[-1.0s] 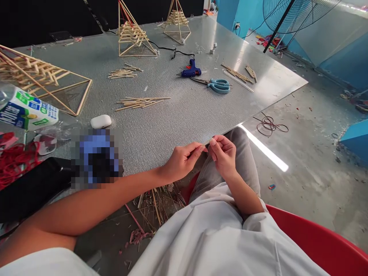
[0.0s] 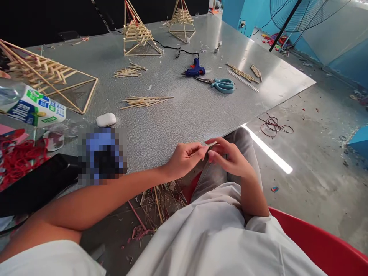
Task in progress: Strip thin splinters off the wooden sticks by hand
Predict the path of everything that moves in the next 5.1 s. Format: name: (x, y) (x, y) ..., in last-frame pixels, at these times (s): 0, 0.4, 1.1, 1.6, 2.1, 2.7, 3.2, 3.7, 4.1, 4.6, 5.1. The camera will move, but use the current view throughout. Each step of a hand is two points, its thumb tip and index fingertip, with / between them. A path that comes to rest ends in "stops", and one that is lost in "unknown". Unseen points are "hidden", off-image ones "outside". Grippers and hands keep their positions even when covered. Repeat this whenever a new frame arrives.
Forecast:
short thin wooden stick: (206, 147) (203, 154) (202, 153) (203, 152) (201, 149) (201, 150) (204, 149) (200, 150) (199, 140) (198, 138) (196, 135)
left hand: (210, 148)/(200, 161) (212, 153)/(202, 165) (208, 152)/(204, 165) (207, 151)/(209, 159) (208, 148)/(209, 152) (208, 149)/(210, 152) (208, 149)/(210, 151) (209, 149)/(209, 146) (210, 146)/(210, 146) (205, 143)/(211, 146) (201, 136)/(204, 142)
right hand: (209, 153)/(205, 147) (213, 151)/(209, 155) (214, 149)/(209, 152) (215, 149)/(209, 151) (217, 145)/(211, 145) (215, 149)/(206, 149) (224, 139)/(218, 135) (216, 147)/(211, 144) (215, 148)/(211, 147) (210, 151)/(207, 149) (201, 152)/(199, 150)

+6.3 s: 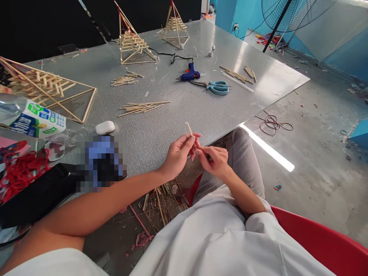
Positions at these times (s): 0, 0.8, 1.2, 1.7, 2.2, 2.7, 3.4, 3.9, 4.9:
short thin wooden stick: (191, 135) (201, 147) (201, 149) (198, 146) (196, 145) (199, 146) stops
left hand: (198, 137)/(201, 140) (205, 149)/(203, 159) (204, 151)/(204, 161) (201, 142)/(204, 149) (199, 143)/(205, 145) (201, 148)/(209, 147) (207, 149)/(207, 155) (203, 148)/(207, 151) (205, 148)/(204, 157)
right hand: (200, 151)/(197, 150) (205, 147)/(202, 147) (205, 147)/(205, 146) (203, 158)/(206, 163) (205, 156)/(197, 156) (209, 144)/(204, 143) (208, 144)/(205, 146) (209, 143)/(205, 146) (207, 147)/(205, 150)

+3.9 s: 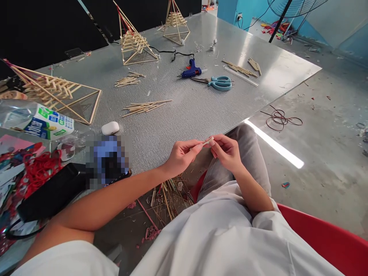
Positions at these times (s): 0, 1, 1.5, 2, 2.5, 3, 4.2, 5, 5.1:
short thin wooden stick: (201, 144) (202, 145) (201, 147) (200, 146) (200, 147) (203, 150) (213, 167) (214, 182) (216, 183)
left hand: (205, 146)/(209, 149) (207, 146)/(206, 155) (209, 146)/(209, 149) (208, 145)/(209, 146) (207, 146)/(210, 148) (208, 151)/(211, 155) (214, 167)/(212, 172) (210, 183)/(208, 189) (214, 184)/(210, 189)
right hand: (210, 141)/(207, 144) (208, 145)/(207, 148) (212, 143)/(210, 141) (213, 141)/(208, 139) (213, 142)/(213, 143) (213, 149)/(218, 151) (221, 167)/(228, 175) (219, 185)/(228, 187) (221, 187)/(230, 188)

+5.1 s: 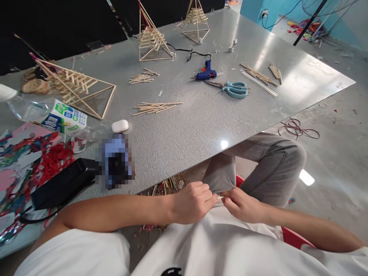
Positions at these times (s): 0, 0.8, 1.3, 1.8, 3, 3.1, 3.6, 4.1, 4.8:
short thin wooden stick: (217, 197) (224, 203) (219, 191) (218, 192) (221, 196) (221, 200) (218, 192) (215, 181) (212, 172)
left hand: (215, 199)/(210, 203) (221, 204)/(223, 203) (218, 191)/(222, 196) (221, 191)/(211, 206) (218, 198)/(224, 198) (217, 200)/(224, 199) (209, 193)/(223, 191) (215, 182)/(223, 181) (216, 171)/(214, 180)
right hand: (222, 201)/(232, 205) (229, 205)/(242, 218) (230, 190)/(239, 204) (232, 191)/(238, 205) (231, 200)/(242, 207) (231, 197)/(241, 208) (229, 184)/(234, 206) (231, 176)/(226, 191) (211, 192)/(210, 191)

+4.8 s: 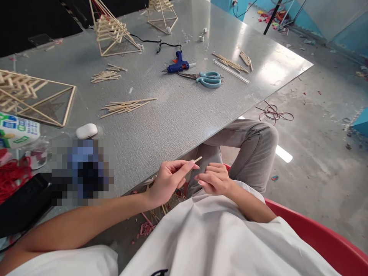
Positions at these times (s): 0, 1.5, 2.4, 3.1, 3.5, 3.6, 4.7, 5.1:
short thin wooden stick: (192, 163) (200, 172) (129, 98) (120, 68) hidden hidden hidden hidden
left hand: (194, 161)/(196, 170) (203, 168)/(203, 182) (128, 100)/(127, 98) (119, 70)/(119, 68) unknown
right hand: (195, 183)/(195, 182) (208, 172)/(205, 171) (272, 123)/(273, 126) (282, 126)/(283, 124) (286, 123)/(287, 125) (285, 117)/(288, 125) (266, 135)/(267, 131) unknown

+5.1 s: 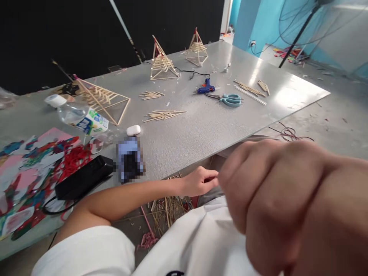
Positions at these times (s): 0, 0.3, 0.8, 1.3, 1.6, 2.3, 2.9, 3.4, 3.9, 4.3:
short thin wooden stick: (208, 149) (208, 150) (207, 151) (212, 159) (210, 162) (212, 163) (214, 171) (203, 162) (211, 156) (212, 158)

